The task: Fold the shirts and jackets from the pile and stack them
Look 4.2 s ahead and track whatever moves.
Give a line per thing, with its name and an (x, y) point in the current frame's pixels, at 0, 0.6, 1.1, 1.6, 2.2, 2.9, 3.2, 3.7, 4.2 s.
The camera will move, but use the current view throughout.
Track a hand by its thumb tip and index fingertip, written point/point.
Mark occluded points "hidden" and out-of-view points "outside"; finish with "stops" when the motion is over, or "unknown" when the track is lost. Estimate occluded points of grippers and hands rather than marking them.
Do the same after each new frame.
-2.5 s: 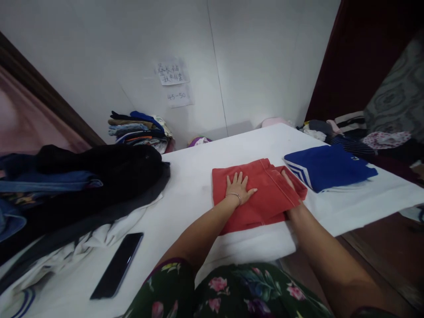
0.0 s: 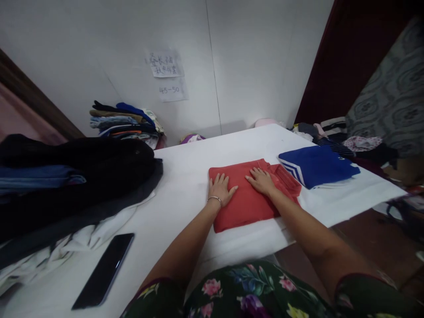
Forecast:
red shirt: (250, 193) (249, 192) (226, 193) (225, 196) (225, 197) (227, 195) (231, 193) stops
left hand: (237, 185)/(229, 176) (222, 183)/(212, 181) (201, 184)/(187, 177) (197, 196)/(187, 187) (197, 197)/(186, 188) (199, 196)/(193, 185) (196, 195)/(193, 184) (206, 200)/(201, 188) (205, 199)/(200, 186)
right hand: (247, 176)/(249, 170) (276, 186)/(278, 175) (253, 190)/(254, 177) unknown

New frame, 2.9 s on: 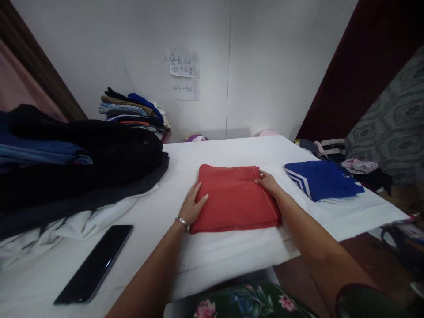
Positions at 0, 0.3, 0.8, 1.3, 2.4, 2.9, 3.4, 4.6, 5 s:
red shirt: (233, 198) (238, 197) (239, 200) (240, 198) (241, 198) (243, 197) (243, 197) (238, 199) (210, 200)
left hand: (206, 195)/(200, 184) (204, 193)/(200, 182) (213, 200)/(208, 187) (212, 199)/(206, 185) (216, 201)/(207, 186) (213, 231)/(212, 205) (199, 227)/(209, 207) (210, 197)/(206, 195) (186, 175)/(184, 166)
right hand: (254, 180)/(252, 170) (258, 180)/(257, 171) (241, 177)/(243, 164) (202, 185)/(205, 177) (244, 198)/(241, 187) (270, 228)/(264, 209) (274, 224)/(267, 209) (272, 195)/(277, 186) (242, 243)/(245, 214)

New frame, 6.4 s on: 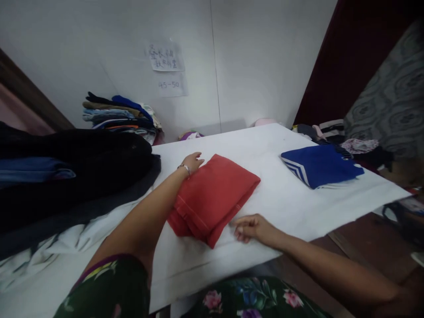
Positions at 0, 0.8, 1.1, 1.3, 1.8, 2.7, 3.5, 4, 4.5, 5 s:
red shirt: (212, 198) (211, 191) (212, 192) (215, 192) (213, 196) (215, 200) (211, 200) (228, 174) (229, 184) (226, 182)
left hand: (205, 162)/(203, 154) (221, 228)/(222, 211) (223, 237)/(223, 219) (224, 238)/(223, 220) (224, 239)/(223, 220) (192, 180)/(191, 179) (197, 173)/(193, 177) (212, 189)/(219, 190) (199, 182)/(193, 179) (202, 172)/(206, 175)
right hand: (239, 226)/(234, 223) (259, 181)/(252, 177) (260, 181)/(255, 178) (263, 182)/(255, 178) (227, 180)/(226, 168) (263, 201)/(261, 195) (238, 193)/(239, 196) (223, 140)/(221, 139) (250, 189)/(247, 190) (256, 200)/(247, 206)

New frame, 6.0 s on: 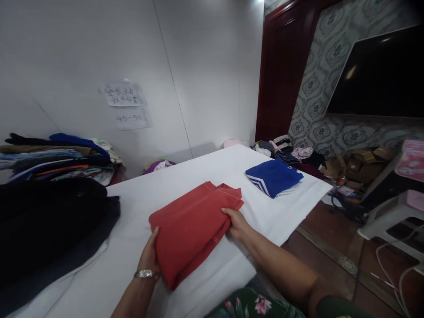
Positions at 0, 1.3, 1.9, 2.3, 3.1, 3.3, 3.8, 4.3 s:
red shirt: (193, 230) (277, 175) (279, 176) (279, 176) (279, 179) (279, 179) (279, 179) hidden
left hand: (165, 229)/(172, 228) (260, 173)/(260, 177) (262, 172)/(259, 176) (260, 176)/(260, 180) (240, 209)/(239, 211) (228, 214)/(227, 216) (185, 221)/(186, 221) (131, 228)/(132, 228)
right hand: (222, 210)/(222, 204) (299, 171)/(299, 169) (301, 175)/(303, 172) (274, 164)/(275, 156) (260, 181)/(260, 177) (264, 197)/(262, 189) (216, 240)/(212, 231) (181, 291)/(157, 295)

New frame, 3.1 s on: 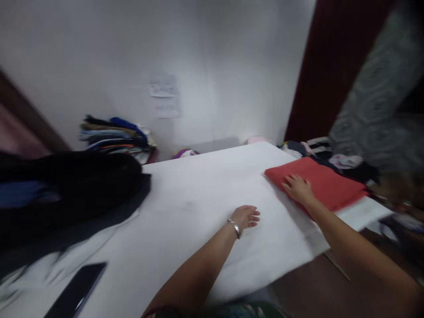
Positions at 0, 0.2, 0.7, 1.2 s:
left hand: (256, 209)/(256, 210) (243, 210)/(242, 212) (201, 207)/(201, 207) (156, 202)/(157, 202)
right hand: (284, 183)/(285, 179) (286, 201)/(285, 193) (227, 232)/(224, 223) (189, 268)/(169, 265)

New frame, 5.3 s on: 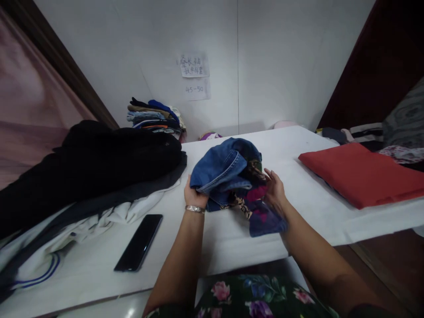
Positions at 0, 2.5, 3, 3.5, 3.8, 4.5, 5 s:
patterned denim jacket: (233, 179) (251, 125) (246, 138) (242, 147) (238, 176) (239, 175) (242, 177)
left hand: (190, 171)/(198, 165) (123, 14)/(111, 12) unknown

